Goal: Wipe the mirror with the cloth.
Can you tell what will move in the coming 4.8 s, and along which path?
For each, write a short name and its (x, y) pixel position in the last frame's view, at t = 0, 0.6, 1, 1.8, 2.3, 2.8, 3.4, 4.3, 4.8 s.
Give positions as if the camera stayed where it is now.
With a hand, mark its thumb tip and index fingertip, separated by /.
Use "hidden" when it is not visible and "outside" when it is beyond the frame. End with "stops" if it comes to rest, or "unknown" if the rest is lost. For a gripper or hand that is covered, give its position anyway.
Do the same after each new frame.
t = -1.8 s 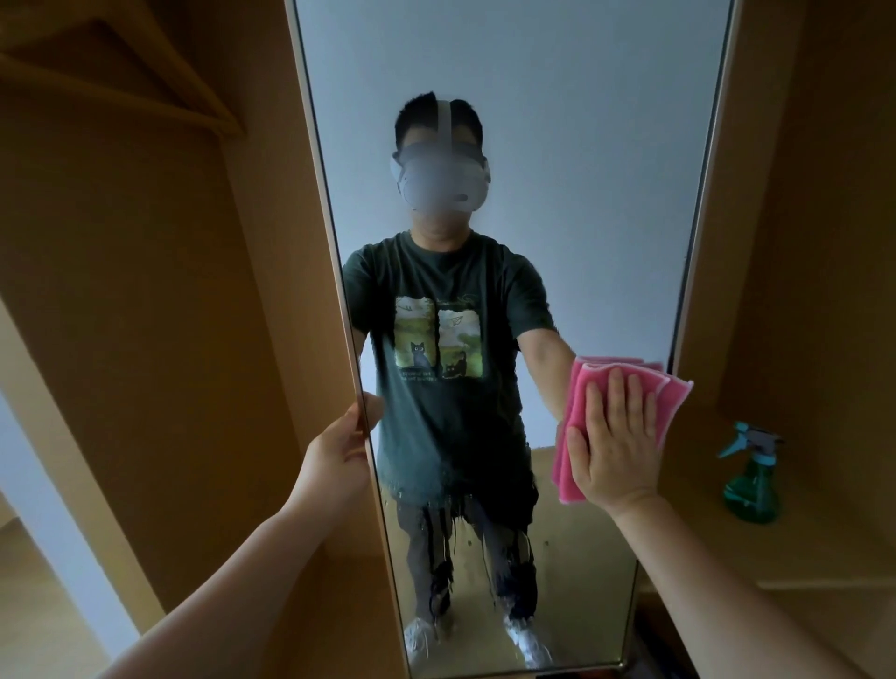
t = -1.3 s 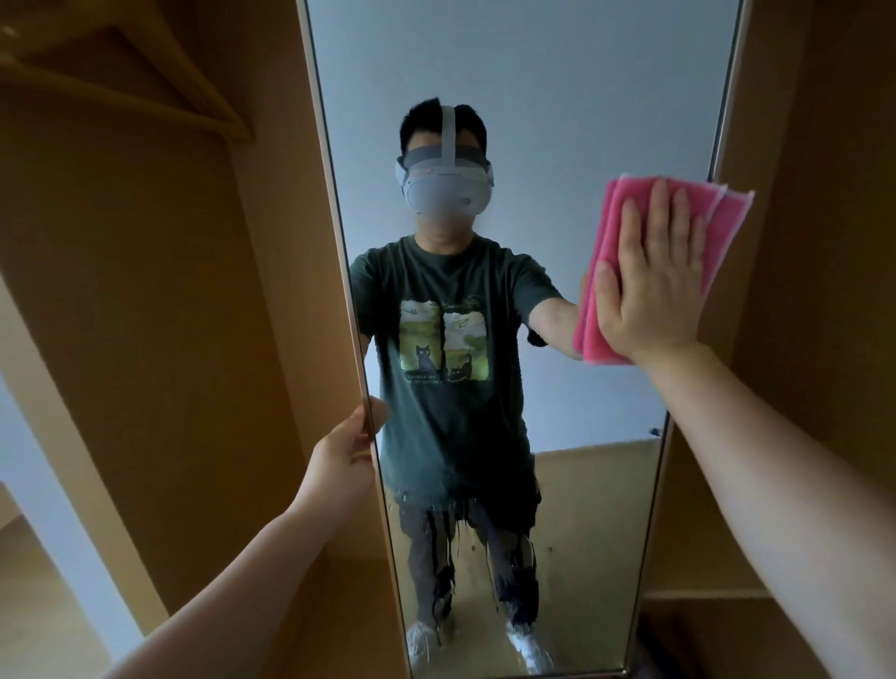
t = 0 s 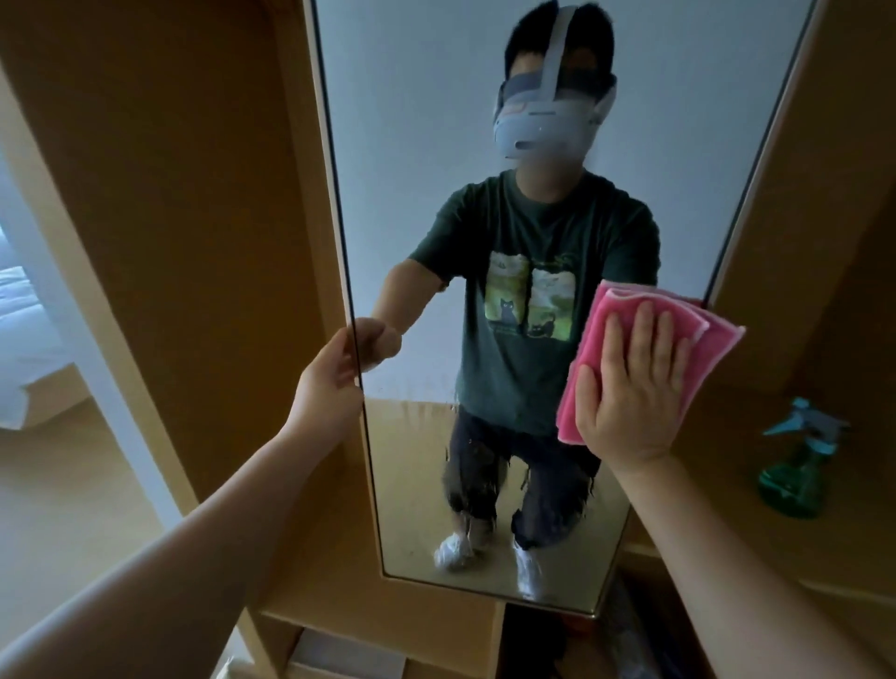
pink cleaning cloth: (641, 364) (642, 375) (639, 386) (595, 507) (578, 405) (577, 386) (532, 478) (501, 387) (489, 429)
left hand: (353, 388)/(380, 334) (356, 424)/(374, 399) (354, 422)/(365, 401) (360, 438)/(357, 410) (360, 437)/(356, 407) (359, 439)/(356, 408) (358, 442)/(355, 412) stops
right hand: (587, 361)/(622, 306) (591, 359)/(621, 303) (587, 373)/(618, 320) (555, 492)/(571, 449) (533, 399)/(542, 345) (529, 381)/(538, 328) (492, 470)/(499, 426) (455, 387)/(459, 329) (445, 430)/(450, 377)

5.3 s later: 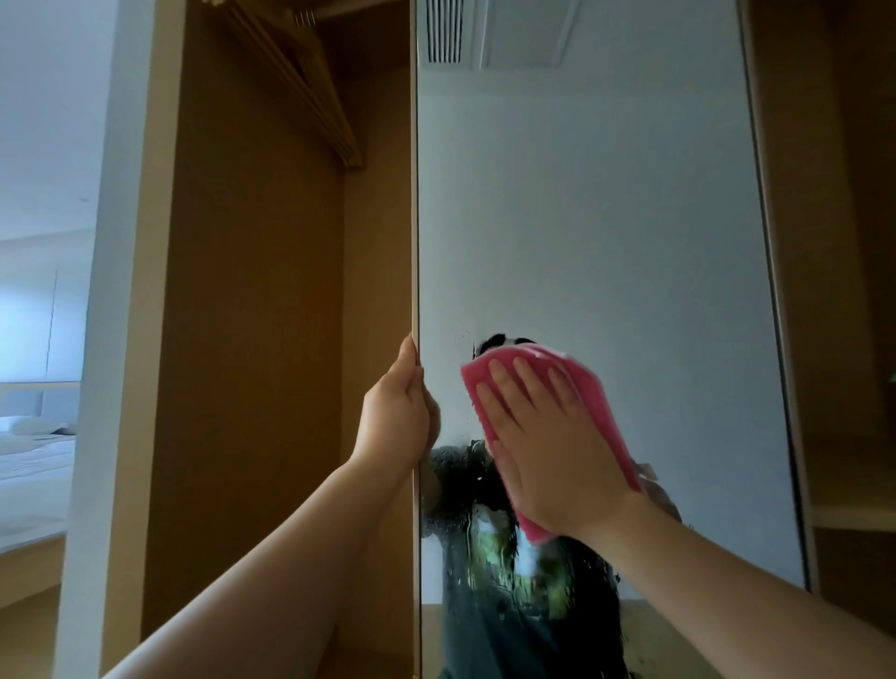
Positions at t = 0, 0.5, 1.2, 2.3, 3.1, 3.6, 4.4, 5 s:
pink cleaning cloth: (550, 435) (523, 365) (483, 297) (482, 401) (473, 544) (483, 586) (569, 454) (616, 595)
left hand: (409, 370)/(404, 335) (410, 370)/(407, 332) (410, 373)/(410, 332) (407, 540)/(430, 529) (405, 570)/(435, 541) (407, 560)/(430, 550) (406, 550)/(426, 553) (407, 547)/(426, 558)
right hand: (491, 437)/(483, 376) (470, 361)/(461, 313) (428, 295)/(428, 246) (438, 400)/(429, 349) (418, 548)/(426, 477) (437, 593)/(434, 516) (521, 454)/(520, 391) (562, 591)/(561, 516)

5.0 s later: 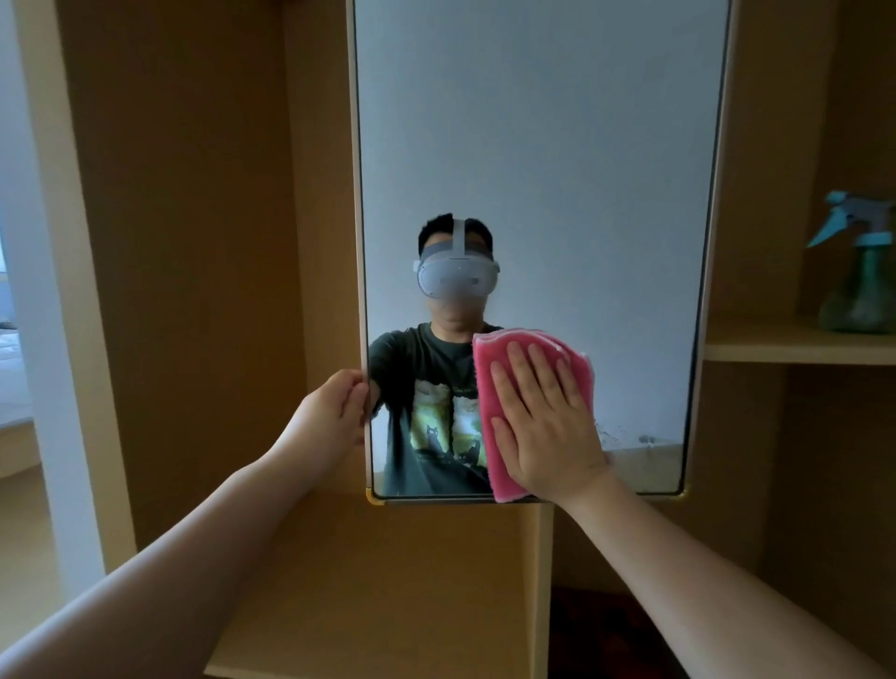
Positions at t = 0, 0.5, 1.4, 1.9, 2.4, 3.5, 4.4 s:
pink cleaning cloth: (536, 412) (611, 341) (652, 436) (629, 445) (508, 470) (400, 541) outside
left hand: (360, 383)/(376, 389) (358, 383)/(375, 389) (357, 384)/(375, 392) (359, 384)/(375, 396) (360, 385)/(380, 392) (357, 391)/(378, 385) outside
right hand: (493, 412)/(497, 354) (567, 335)/(577, 277) (610, 434)/(628, 379) (587, 441)/(619, 392) (463, 468)/(498, 418) (367, 545)/(365, 530) outside

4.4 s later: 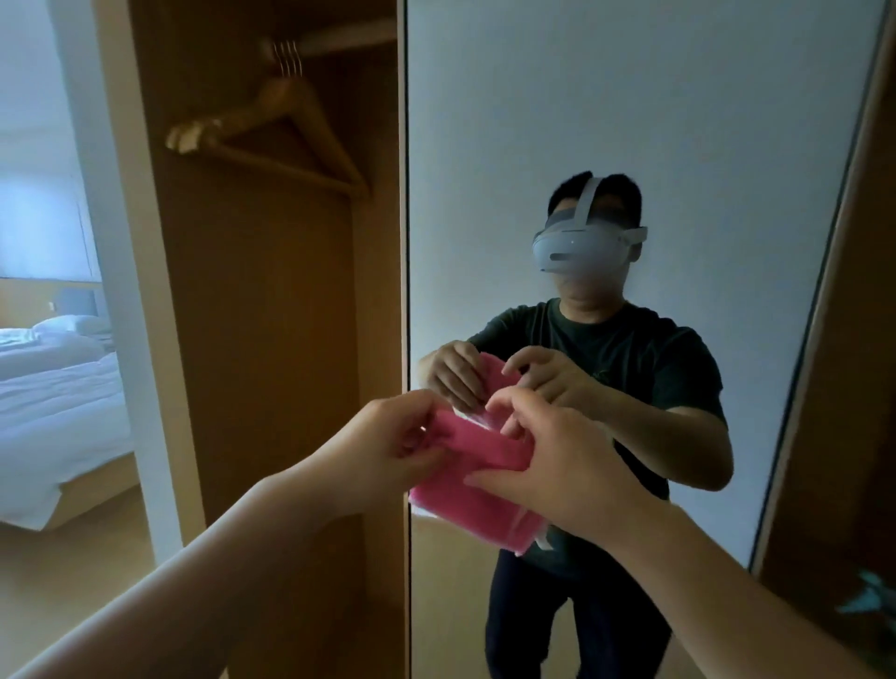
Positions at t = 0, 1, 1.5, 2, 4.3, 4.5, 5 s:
pink cleaning cloth: (476, 479) (463, 225) (483, 131) outside outside outside outside
left hand: (447, 449)/(452, 437) (439, 243)/(444, 210) (440, 155)/(435, 134) (392, 107)/(383, 75) (403, 135)/(412, 114) unknown
right hand: (461, 471)/(481, 419) (468, 250)/(476, 242) (490, 159)/(464, 134) outside outside outside outside

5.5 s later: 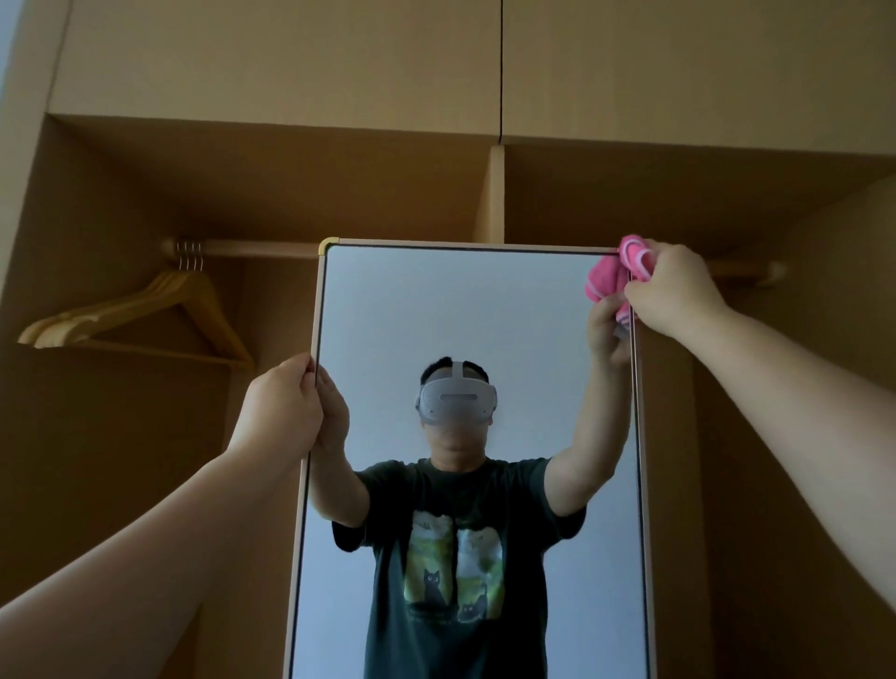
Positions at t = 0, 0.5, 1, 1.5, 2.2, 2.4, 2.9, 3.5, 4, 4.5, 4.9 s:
pink cleaning cloth: (638, 259) (649, 308) (652, 341) (653, 384) (658, 449) (657, 479) (658, 539) (663, 604) (666, 671) outside outside
left hand: (312, 371)/(321, 378) (311, 384)/(318, 381) (312, 415)/(320, 413) (310, 451)/(317, 451) (314, 513)/(314, 516) (317, 537)/(317, 534) (324, 614)/(330, 591) outside/(321, 637) outside outside outside
right hand: (635, 284)/(627, 247) (632, 335)/(637, 299) (634, 371)/(637, 330) (636, 414)/(632, 371) (635, 484)/(631, 437) (633, 511)/(632, 469) (631, 566)/(638, 519) (635, 635)/(642, 589) outside/(649, 653) outside outside

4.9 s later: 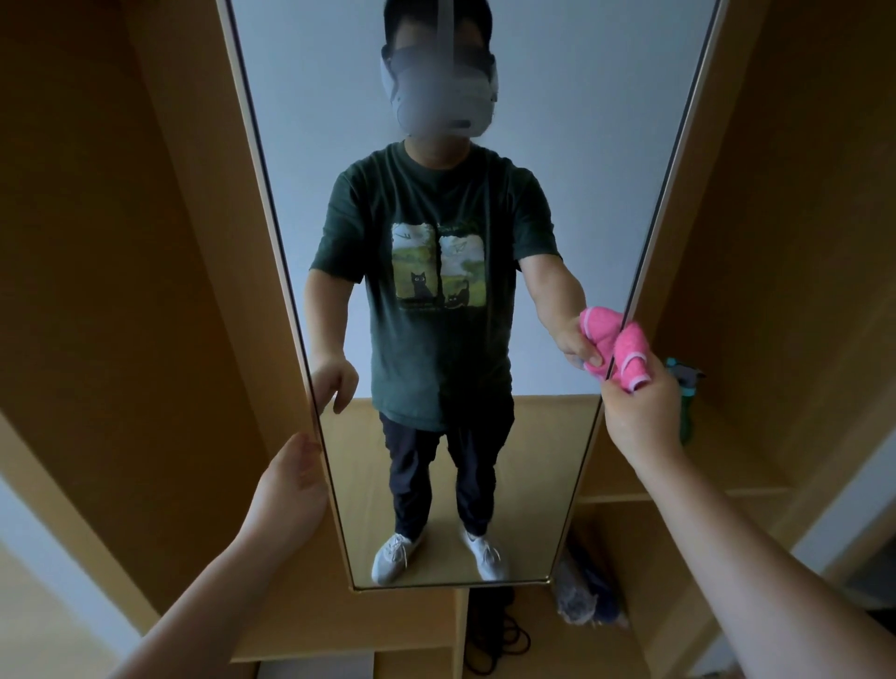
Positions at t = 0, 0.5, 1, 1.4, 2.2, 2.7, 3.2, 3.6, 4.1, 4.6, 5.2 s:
pink cleaning cloth: (631, 357) (621, 392) (609, 431) (601, 454) (588, 491) (587, 514) (580, 537) (571, 562) (564, 576) (553, 603) (343, 415)
left hand: (314, 482)/(326, 443) (333, 521)/(338, 472) (352, 559)/(375, 519) (349, 576)/(369, 544) (333, 600)/(338, 566) (343, 568)/(343, 506) (339, 583)/(342, 504) (336, 590)/(339, 509) (333, 593)/(336, 517) (330, 601)/(341, 552) (328, 416)/(312, 367)
right hand: (609, 377)/(609, 363) (599, 415)/(598, 389) (592, 453)/(593, 428) (588, 477)/(589, 458) (576, 508)/(574, 494) (574, 533)/(572, 513) (568, 556)/(564, 538) (558, 581)/(555, 565) (554, 593)/(556, 589) (555, 628)/(555, 630) (338, 404)/(348, 396)

